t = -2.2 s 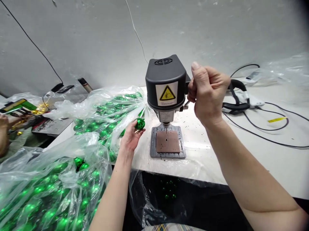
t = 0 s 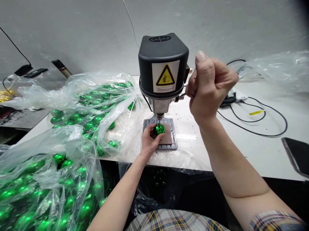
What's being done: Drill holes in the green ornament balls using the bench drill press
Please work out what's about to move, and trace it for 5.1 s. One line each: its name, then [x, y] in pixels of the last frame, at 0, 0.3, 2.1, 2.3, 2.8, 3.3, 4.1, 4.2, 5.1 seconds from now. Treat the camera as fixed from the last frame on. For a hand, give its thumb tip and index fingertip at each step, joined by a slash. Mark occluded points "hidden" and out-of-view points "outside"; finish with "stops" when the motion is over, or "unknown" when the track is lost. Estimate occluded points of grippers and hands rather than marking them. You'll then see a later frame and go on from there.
green ornament ball: hidden hidden hidden hidden [114, 115] [141, 124] [147, 128] [147, 126] [159, 130]
left hand: [163, 133]/[156, 125] [163, 134]/[156, 125] [112, 123]/[109, 120] [111, 124]/[113, 120] [118, 119]/[114, 113] [136, 122]/[141, 120] [145, 125]/[144, 119] [145, 124]/[144, 118] [164, 133]/[158, 124]
right hand: [201, 55]/[198, 89] [198, 89]/[199, 115] [191, 47]/[192, 73] [190, 48]/[192, 74] [190, 48]/[192, 72] [191, 40]/[195, 73] [197, 28]/[200, 69] [194, 36]/[202, 69] [200, 23]/[200, 69]

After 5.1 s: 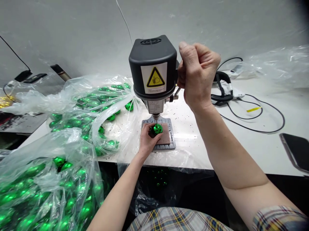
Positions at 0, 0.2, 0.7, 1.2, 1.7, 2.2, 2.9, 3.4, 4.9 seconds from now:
drill press feed lever: [178, 91] [178, 91] [177, 92] [178, 98] [178, 102] [178, 94] [176, 92] [176, 90] [178, 92]
left hand: [162, 134]/[156, 125] [162, 133]/[155, 125] [162, 133]/[155, 126] [162, 133]/[154, 125] [162, 133]/[155, 125] [161, 133]/[153, 127] [131, 134]/[135, 134] unknown
right hand: [185, 27]/[191, 70] [186, 27]/[191, 70] [185, 39]/[193, 74] [182, 70]/[191, 97] [182, 106]/[194, 123] [184, 53]/[191, 83] [181, 52]/[186, 75] [181, 50]/[186, 76] [182, 39]/[192, 74]

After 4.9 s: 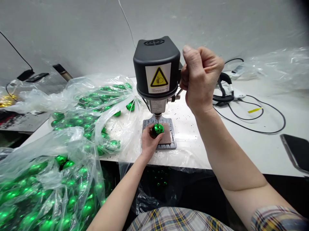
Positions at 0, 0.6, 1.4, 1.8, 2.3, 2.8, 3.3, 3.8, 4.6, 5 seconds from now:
drill press feed lever: [181, 92] [179, 98] [179, 99] [180, 90] [178, 91] [178, 91] [180, 91] [183, 91] stops
green ornament ball: [158, 130] [158, 129] [158, 129] [166, 173] hidden hidden hidden hidden hidden hidden
green ornament ball: [130, 107] [130, 107] [130, 107] [130, 107] [130, 107] [129, 114] [142, 125] [152, 130] [156, 127] [157, 128]
left hand: [162, 133]/[154, 126] [162, 133]/[156, 125] [162, 132]/[155, 125] [168, 176]/[168, 165] [133, 114]/[133, 114] [133, 108]/[132, 108] [138, 123]/[140, 119] [155, 135]/[150, 123] [157, 130]/[153, 121] [159, 130]/[154, 122]
right hand: [186, 40]/[195, 75] [188, 88]/[193, 112] [185, 99]/[193, 119] [181, 35]/[192, 71] [182, 45]/[191, 79] [182, 48]/[192, 80] [183, 47]/[191, 80] [189, 44]/[196, 77] [187, 46]/[196, 78] [187, 47]/[197, 78]

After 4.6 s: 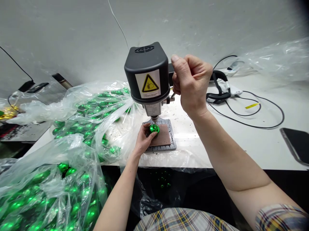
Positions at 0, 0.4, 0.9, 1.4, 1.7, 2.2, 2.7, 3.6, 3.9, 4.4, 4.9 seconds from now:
drill press feed lever: [174, 94] [174, 94] [173, 98] [172, 102] [173, 104] [173, 94] stops
green ornament ball: [154, 130] [155, 130] [156, 132] [155, 132] [155, 132] [151, 140] hidden hidden hidden hidden hidden
green ornament ball: hidden hidden hidden hidden hidden hidden hidden [127, 118] [140, 127] [151, 129] [157, 132]
left hand: [156, 132]/[151, 124] [158, 132]/[153, 124] [162, 135]/[154, 127] [162, 135]/[155, 127] [162, 135]/[154, 127] [161, 141]/[152, 135] [163, 171]/[159, 160] [124, 113]/[126, 113] [137, 123]/[139, 124] [155, 132]/[148, 123] [161, 135]/[156, 127]
right hand: [172, 54]/[186, 81] [172, 54]/[186, 81] [173, 70]/[185, 97] [176, 105]/[190, 121] [174, 116]/[189, 127] [169, 40]/[181, 74] [167, 52]/[180, 79] [169, 52]/[180, 82] [170, 49]/[181, 81] [169, 51]/[184, 81] [171, 52]/[185, 81]

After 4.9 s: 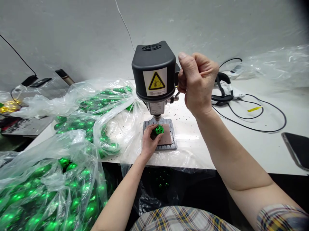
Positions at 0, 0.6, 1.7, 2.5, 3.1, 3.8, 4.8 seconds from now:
drill press feed lever: [178, 94] [177, 99] [177, 93] [176, 90] [179, 93] [179, 93] [178, 102]
green ornament ball: hidden hidden hidden [130, 110] [148, 128] [158, 130] [159, 131]
left hand: [162, 134]/[158, 126] [162, 135]/[156, 127] [170, 189]/[171, 178] [135, 112]/[135, 109] [147, 127]/[146, 125] [161, 134]/[155, 126] [163, 135]/[156, 126]
right hand: [181, 50]/[192, 81] [185, 91]/[190, 114] [176, 44]/[186, 75] [176, 51]/[185, 78] [180, 45]/[190, 77] [180, 48]/[191, 79] [180, 109]/[193, 123]

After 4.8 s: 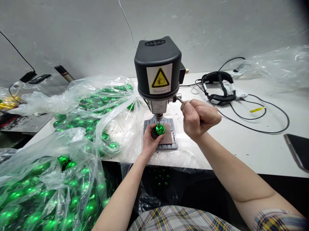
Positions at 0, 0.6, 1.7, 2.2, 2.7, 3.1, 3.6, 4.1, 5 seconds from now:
drill press feed lever: [181, 101] [182, 97] [180, 90] [182, 92] [184, 91] [183, 93] [182, 95] [180, 99] [181, 91]
green ornament ball: hidden hidden [131, 105] [134, 120] [153, 126] [158, 130] [159, 129] [160, 130] [168, 169]
left hand: [163, 134]/[157, 125] [163, 134]/[155, 126] [135, 106]/[134, 102] [132, 118]/[129, 114] [155, 127]/[150, 121] [162, 134]/[156, 124] [164, 134]/[158, 124] [164, 135]/[158, 124] [172, 174]/[168, 158]
right hand: [184, 108]/[197, 123] [192, 74]/[194, 102] [186, 53]/[193, 83] [187, 54]/[194, 84] [190, 52]/[198, 85] [190, 55]/[196, 84] [189, 65]/[197, 93] [186, 98]/[197, 117] [178, 41]/[190, 66]

